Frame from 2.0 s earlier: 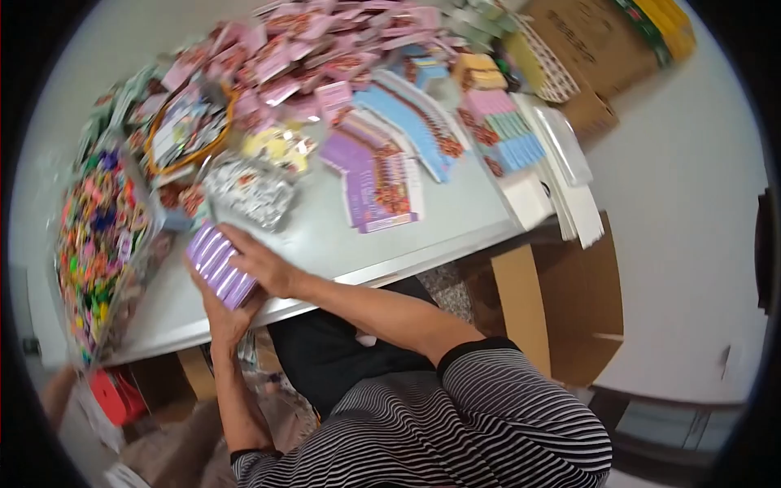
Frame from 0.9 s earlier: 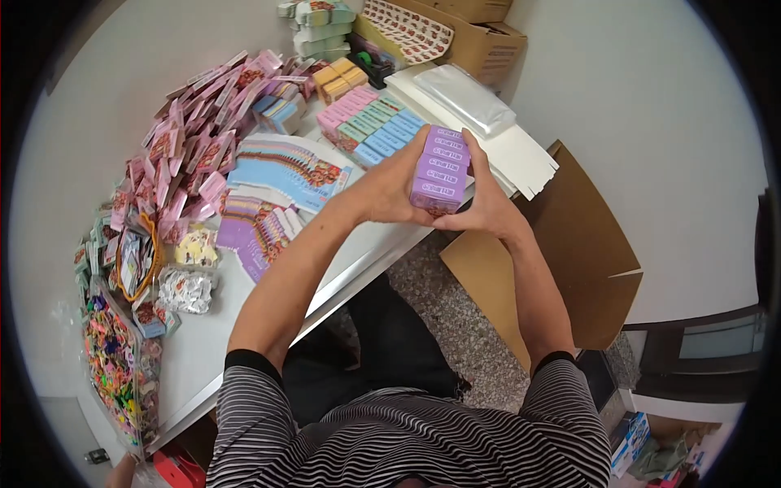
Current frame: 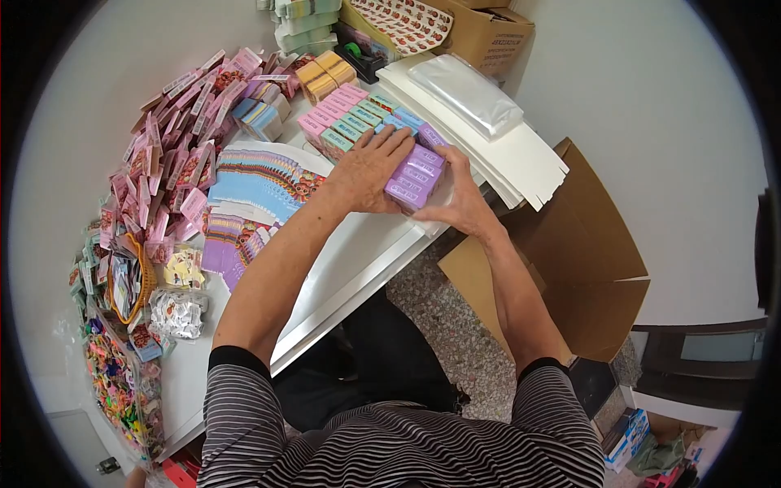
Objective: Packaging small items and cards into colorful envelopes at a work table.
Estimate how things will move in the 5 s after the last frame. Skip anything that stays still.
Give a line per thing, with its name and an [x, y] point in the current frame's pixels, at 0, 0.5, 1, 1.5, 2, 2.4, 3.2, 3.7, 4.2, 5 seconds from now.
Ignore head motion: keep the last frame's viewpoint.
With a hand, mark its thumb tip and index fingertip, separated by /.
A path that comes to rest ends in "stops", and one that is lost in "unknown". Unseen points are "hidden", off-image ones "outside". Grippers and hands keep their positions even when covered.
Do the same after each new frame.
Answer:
stack of purple boxes: [416, 173] [413, 175] [428, 169] [441, 161] [440, 153] [431, 152] [430, 161] [424, 155] [425, 161] hidden
left hand: [392, 203]/[413, 137] [380, 202]/[413, 152] [425, 205]/[437, 149] [437, 184]/[445, 150] [438, 177]/[444, 146] [438, 180]/[444, 149] [436, 179]/[438, 145] [435, 173]/[440, 146] [449, 176]/[439, 150] [428, 162]/[435, 141]
right hand: [416, 220]/[440, 144] [425, 207]/[432, 145] [429, 197]/[446, 137] [447, 188]/[447, 176] [449, 204]/[446, 201] [441, 206]/[439, 199] [412, 206]/[415, 182] [429, 237]/[436, 230] [417, 212]/[413, 198] [395, 75]/[400, 76]

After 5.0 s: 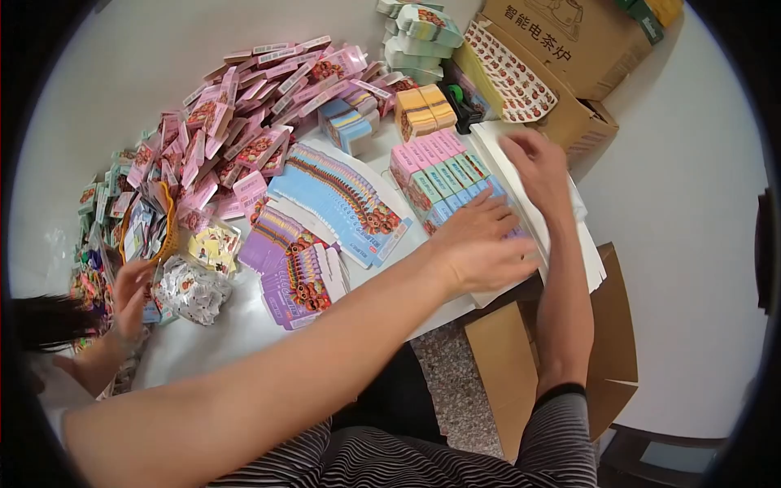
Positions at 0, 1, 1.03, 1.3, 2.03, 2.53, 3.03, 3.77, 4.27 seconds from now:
left hand: [509, 242]/[521, 225] [492, 328]/[517, 320] [492, 328]/[517, 320] [494, 334]/[520, 327] [486, 333]/[510, 327] [481, 341]/[506, 335] [475, 334]/[500, 329] [464, 310]/[489, 304] [414, 336]/[415, 318]
right hand: [509, 148]/[509, 148] [525, 270]/[528, 261] [524, 269]/[527, 260] [540, 222]/[536, 210] [517, 173]/[504, 174] [541, 205]/[527, 200] [517, 161]/[509, 158] [431, 124]/[449, 105] [430, 118]/[446, 106]

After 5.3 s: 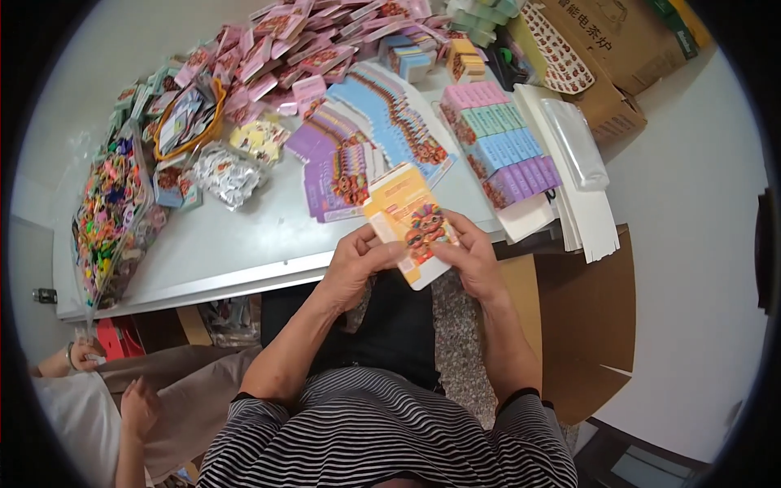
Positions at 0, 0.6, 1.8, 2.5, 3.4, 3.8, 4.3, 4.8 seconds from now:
bundle of flat yellow cartons: [410, 223] [330, 260] [283, 259] [289, 272] [358, 333] [370, 314] [405, 317] [395, 296]
thin rubber band: hidden [348, 248] [331, 321] hidden hidden hidden hidden hidden
left hand: [402, 248]/[404, 225] [358, 271]/[343, 259] [289, 267]/[292, 251] [268, 266]/[289, 248] [339, 353]/[353, 318] [351, 326]/[361, 297] [380, 317]/[397, 318] [380, 301]/[378, 266]
right hand: [434, 245]/[430, 210] [380, 263]/[374, 244] [353, 341]/[346, 336] [371, 290]/[371, 292] [439, 236]/[436, 240] [459, 292]/[460, 289] [428, 308]/[411, 288] [401, 310]/[412, 263]

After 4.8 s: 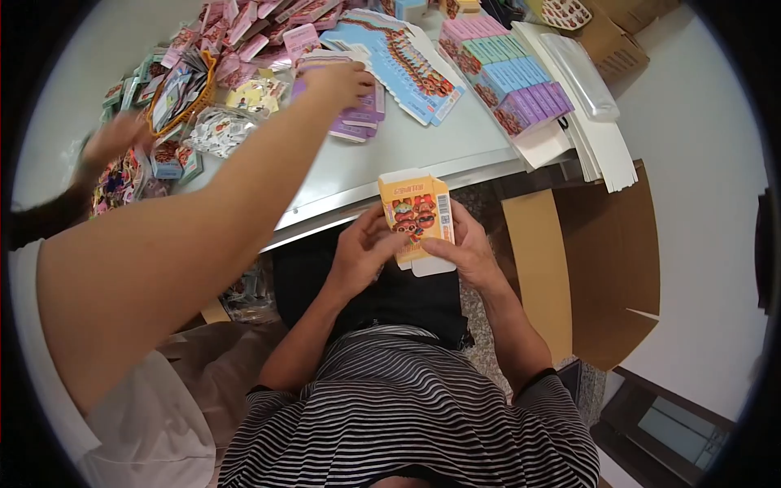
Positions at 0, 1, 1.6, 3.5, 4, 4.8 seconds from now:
bundle of flat yellow cartons: [417, 221] [418, 229] [436, 199] [436, 128] [425, 135] [392, 148]
left hand: [401, 237]/[394, 202] [380, 200]/[415, 212] [415, 202]/[403, 173] [354, 132]/[350, 128] [412, 157]/[380, 132] [387, 163]/[378, 147]
right hand: [425, 243]/[431, 195] [440, 234]/[443, 223] [440, 205]/[447, 168] [442, 127]/[453, 114] [432, 133]/[439, 117] [399, 147]/[400, 132]

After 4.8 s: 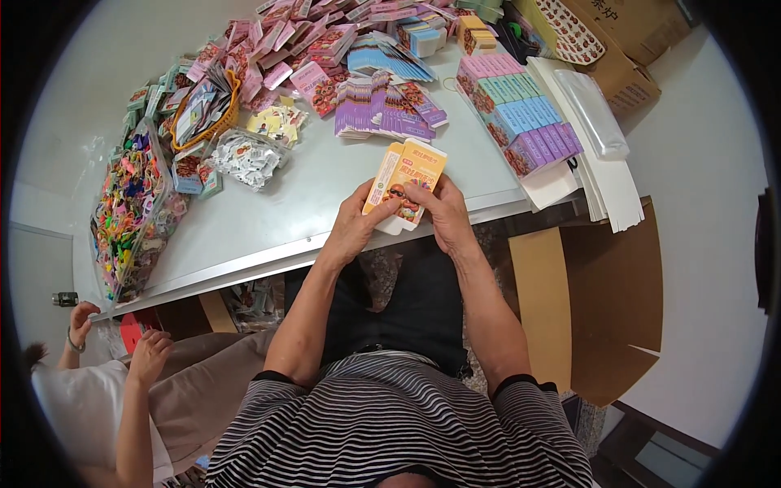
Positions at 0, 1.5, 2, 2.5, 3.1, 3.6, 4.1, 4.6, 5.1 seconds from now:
bundle of flat yellow cartons: [404, 185] [408, 189] [407, 228] [381, 209] [398, 204] [369, 223] [383, 191] [398, 176] [433, 104]
left hand: [397, 200]/[391, 183] [369, 190]/[377, 175] [386, 236]/[401, 194] [383, 208]/[386, 193] [396, 204]/[392, 190] [374, 217]/[386, 192] [378, 180]/[379, 168] [396, 175]/[395, 156] [423, 111]/[427, 101]
right hand: [410, 185]/[412, 169] [427, 181]/[420, 172] [425, 182]/[399, 200] [407, 212]/[400, 197] [396, 219]/[415, 193] [381, 220]/[389, 184] [390, 198]/[388, 188] [398, 189]/[399, 183] [437, 203]/[428, 215]

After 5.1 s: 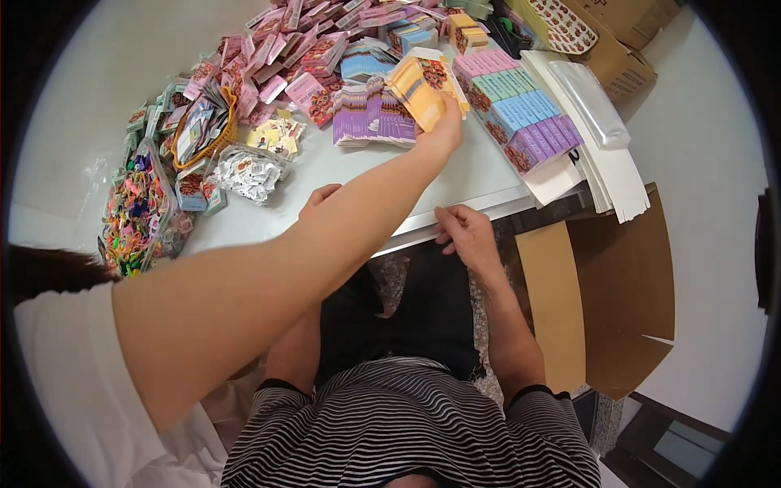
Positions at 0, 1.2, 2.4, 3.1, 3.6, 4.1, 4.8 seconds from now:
single yellow printed carton: hidden hidden [472, 144] [410, 229] [385, 246] [360, 253] [401, 321]
left hand: [414, 114]/[417, 103] [351, 206]/[347, 199] [363, 204]/[356, 197] [411, 261]/[450, 207] [397, 273]/[406, 241] [356, 246]/[341, 223] [390, 304]/[391, 299]
right hand: [435, 205]/[428, 218] [468, 115]/[461, 88] [477, 139]/[463, 116] [436, 209]/[432, 198] [408, 248]/[404, 229] [372, 247]/[373, 209] [412, 309]/[412, 302]

